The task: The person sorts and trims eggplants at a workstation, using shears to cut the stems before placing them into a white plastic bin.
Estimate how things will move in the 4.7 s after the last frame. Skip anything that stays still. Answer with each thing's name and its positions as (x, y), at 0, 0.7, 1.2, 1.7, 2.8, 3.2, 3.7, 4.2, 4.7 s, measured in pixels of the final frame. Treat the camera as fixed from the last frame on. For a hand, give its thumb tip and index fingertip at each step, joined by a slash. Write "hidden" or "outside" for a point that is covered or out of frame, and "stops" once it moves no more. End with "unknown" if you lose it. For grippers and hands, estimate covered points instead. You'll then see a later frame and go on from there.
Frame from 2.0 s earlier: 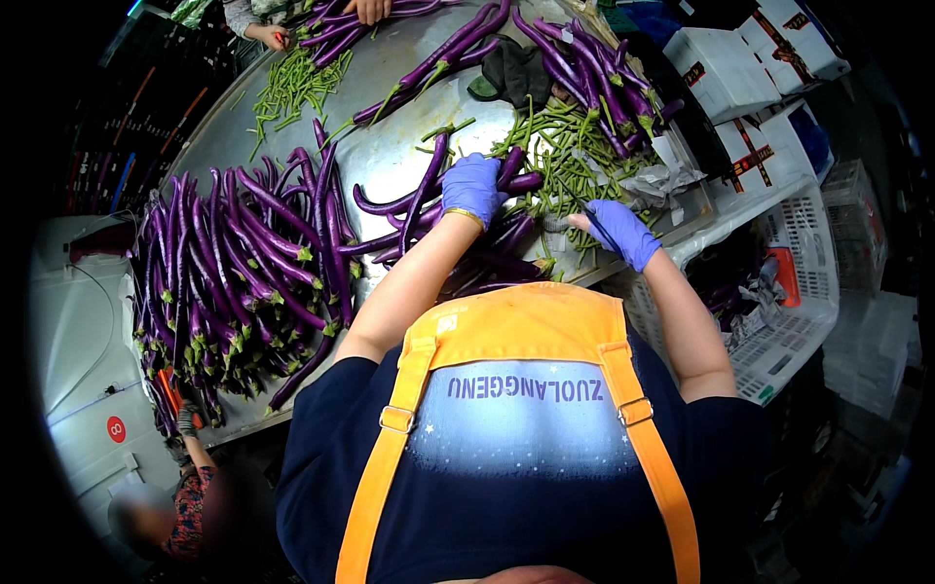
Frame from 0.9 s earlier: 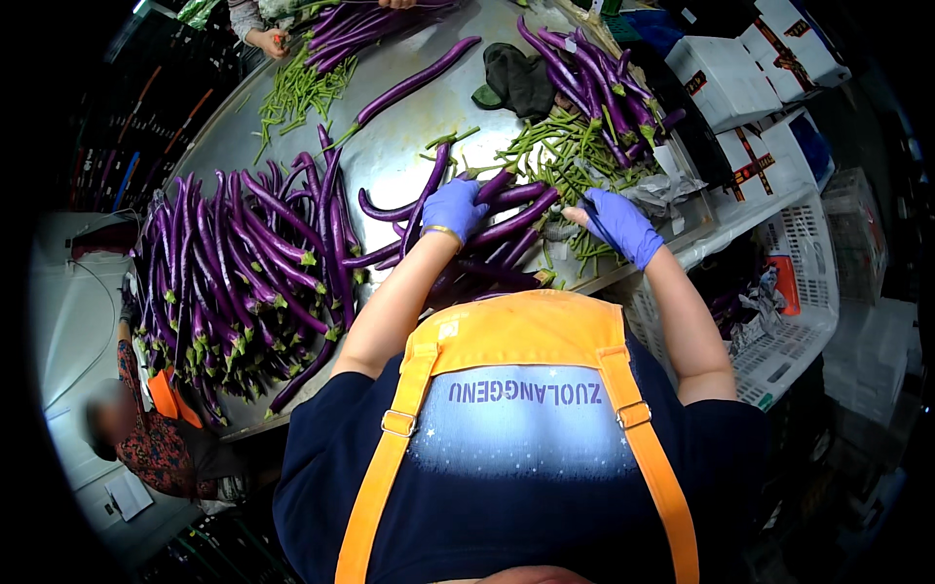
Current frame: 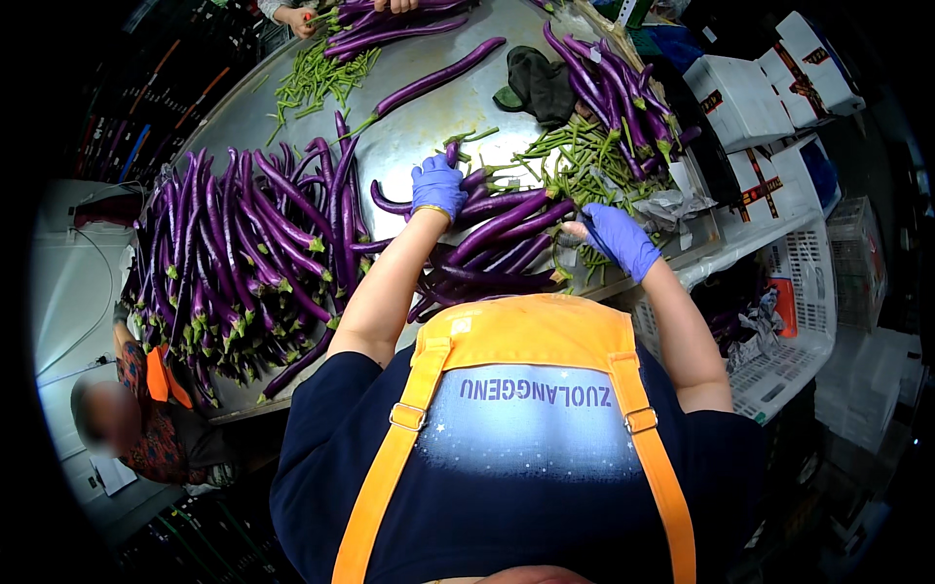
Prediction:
dark-handled shears: (587, 232) (560, 206) (572, 220) (580, 227) (593, 233) (634, 256) hidden hidden hidden
bunch of short-stemmed purple eggplants: (489, 237) (500, 241) (490, 241) (493, 244) (488, 241) (483, 243) (467, 253) (452, 245) (462, 239)
left hand: (462, 195)/(456, 181) (509, 206)/(499, 188) (482, 210)/(461, 201) (476, 203)/(464, 190) (484, 197)/(460, 171) (442, 199)/(438, 183) (486, 324)/(471, 330) (494, 306)/(475, 296) (486, 299)/(470, 287)
right hand: (565, 227)/(588, 225) (536, 205)/(556, 214) (549, 212)/(564, 224) (559, 225)/(578, 240) (569, 224)/(591, 229) (631, 244)/(638, 223) (516, 293)/(484, 254) (483, 279)/(462, 257) (453, 169)/(461, 158)

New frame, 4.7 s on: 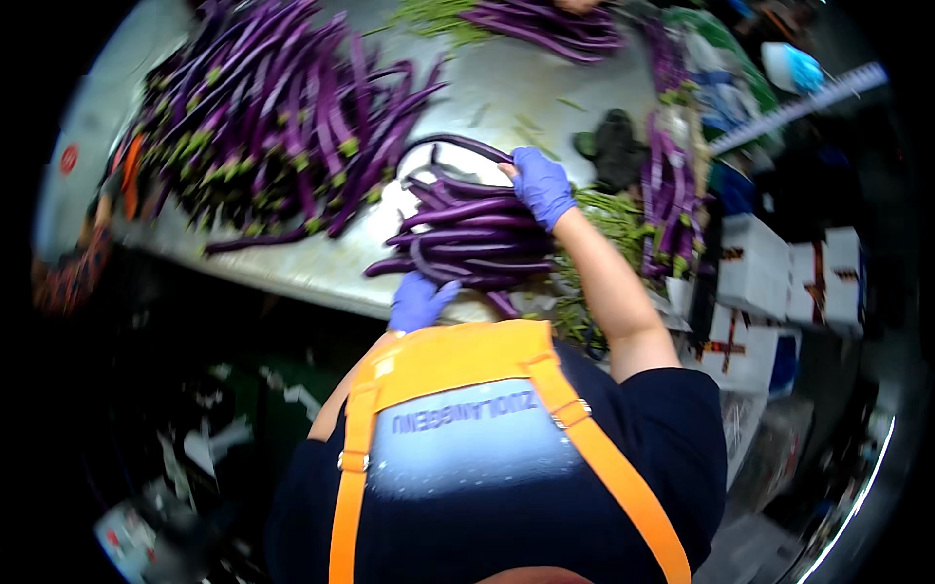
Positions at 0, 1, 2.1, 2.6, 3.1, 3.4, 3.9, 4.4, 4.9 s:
bunch of short-stemmed purple eggplants: (475, 226) (467, 231) (464, 207) (482, 223) (475, 228) (484, 227) (507, 155) (494, 216) (488, 191)
left hand: (461, 290)/(452, 271) (434, 277)/(454, 273) (455, 253)/(453, 248) (439, 245)/(441, 249) (449, 250)/(444, 247) (460, 217)/(478, 215) (518, 244)/(497, 146) (510, 241)/(499, 174) (479, 187)/(474, 167)
right hand: (510, 166)/(521, 162) (507, 205)/(528, 185) (470, 273)/(479, 209) (545, 178)/(554, 146) (498, 198)/(520, 165) (497, 200)/(491, 210) (520, 249)/(509, 164) (497, 225)/(491, 194) (506, 205)/(508, 202)

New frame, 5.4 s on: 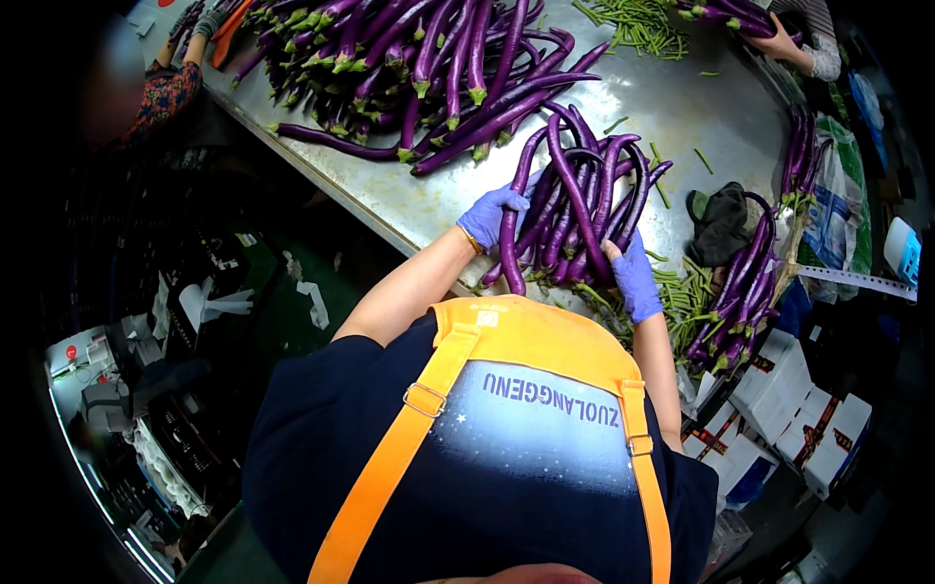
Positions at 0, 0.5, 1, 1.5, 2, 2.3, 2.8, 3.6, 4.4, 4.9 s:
dark-handled shears: hidden hidden hidden hidden hidden hidden hidden hidden (617, 385) (631, 365)
bunch of short-stemmed purple eggplants: (570, 204) (576, 202) (572, 204) (578, 207) (576, 187) (583, 192) (621, 155) (564, 198) (574, 203) (571, 191)
single long purple eggplant: (511, 219) (521, 213) (684, 180) (759, 272) stops
left hand: (525, 202)/(550, 177) (525, 182)/(545, 170) (533, 184)/(544, 176) (545, 200)/(553, 187) (574, 178)/(573, 158) (589, 233)/(606, 164) (596, 170)/(608, 148) (562, 177)/(569, 184) (551, 180)/(532, 176) (624, 240)/(634, 240)
right hand: (605, 242)/(620, 218) (543, 266)/(563, 227) (653, 248)/(674, 214) (696, 245)/(712, 233) (576, 194)/(584, 157) (573, 245)/(600, 181) (599, 224)/(626, 152) (581, 207)/(572, 203) (637, 358)/(651, 360) (621, 370)/(656, 361)

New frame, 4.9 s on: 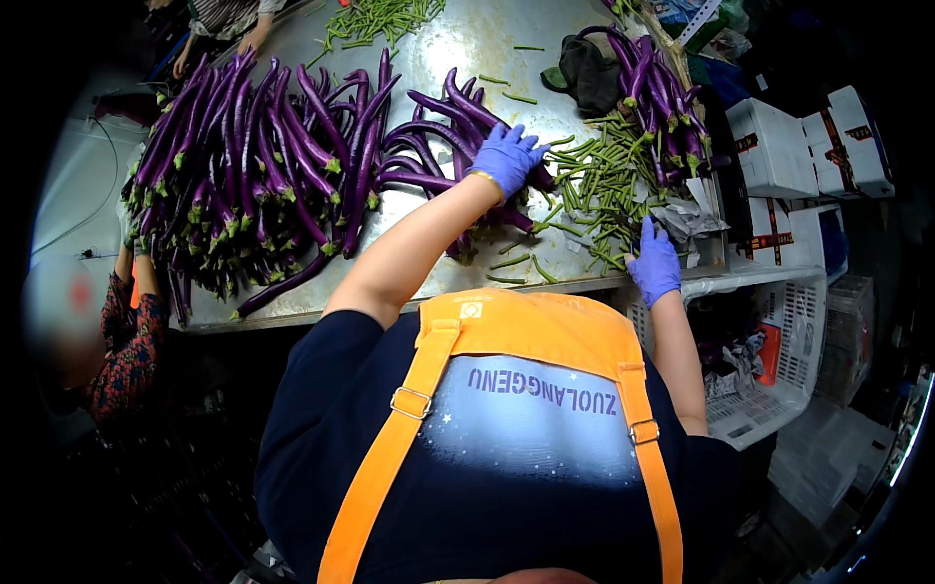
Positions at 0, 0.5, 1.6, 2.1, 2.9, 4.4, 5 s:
dark-handled shears: (636, 241) (636, 242) (592, 217) hidden hidden hidden (623, 209)
bunch of short-stemmed purple eggplants: (460, 164) (468, 162) (460, 160) (470, 168) (419, 86) (195, 150) hidden
left hand: (530, 157)/(538, 150) (527, 157)/(533, 158) (514, 166)/(529, 163) (436, 177)/(448, 184) (439, 164)/(435, 131) (160, 175)/(179, 173) (107, 173)/(96, 163)
right hand: (632, 252)/(650, 219) (636, 250)/(643, 233) (579, 216)/(594, 216) (498, 143)/(502, 141) (458, 174)/(446, 136) (122, 202)/(143, 165) (452, 268)/(477, 239)

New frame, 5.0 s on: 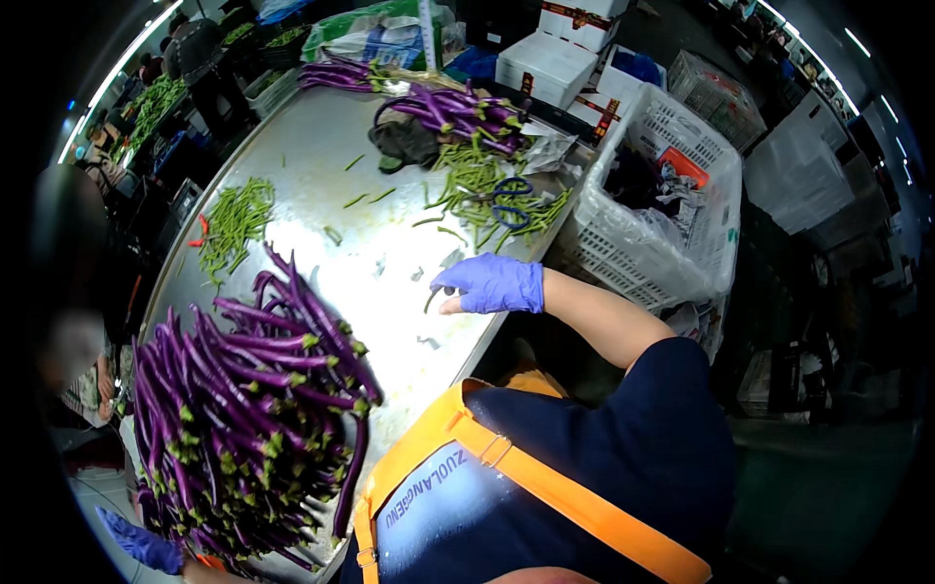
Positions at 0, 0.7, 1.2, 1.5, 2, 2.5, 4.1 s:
bunch of long-stemmed purple eggplants: (634, 178) (634, 178) (634, 178) (634, 178) (616, 195) (622, 195) (618, 184)
crumpled newspaper: (675, 187) (675, 187) (675, 187) (675, 187) (657, 170) (676, 162) (681, 168)
left hand: (122, 512)/(104, 505) (482, 290)/(446, 250) (455, 225)/(432, 198) (610, 137)/(602, 135) (622, 215)/(599, 194) (612, 212)/(595, 188) (608, 188)/(604, 188)
right hand: (444, 315)/(437, 289) (595, 197)/(592, 179) (630, 156)/(633, 167) (606, 210)/(612, 202) (644, 191)/(663, 178) (669, 178)/(679, 178) (634, 190)/(623, 190)

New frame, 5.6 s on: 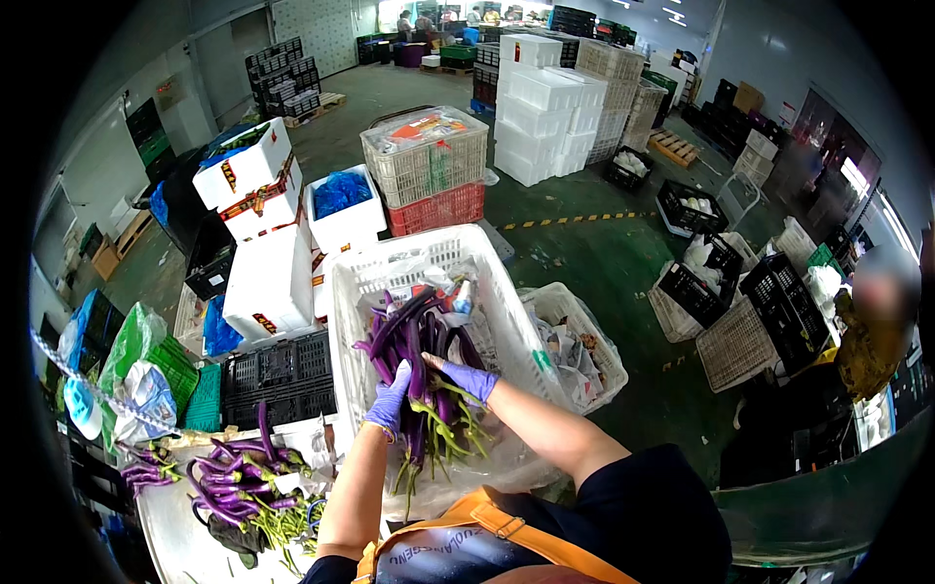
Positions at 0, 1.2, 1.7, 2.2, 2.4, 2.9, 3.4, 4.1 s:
bunch of long-stemmed purple eggplants: (416, 358) (302, 429) outside outside outside outside outside outside
left hand: (404, 364)/(398, 376) (346, 486)/(261, 435) outside outside outside outside outside outside
right hand: (420, 355)/(405, 371) (365, 420)/(350, 392) outside outside outside outside outside outside

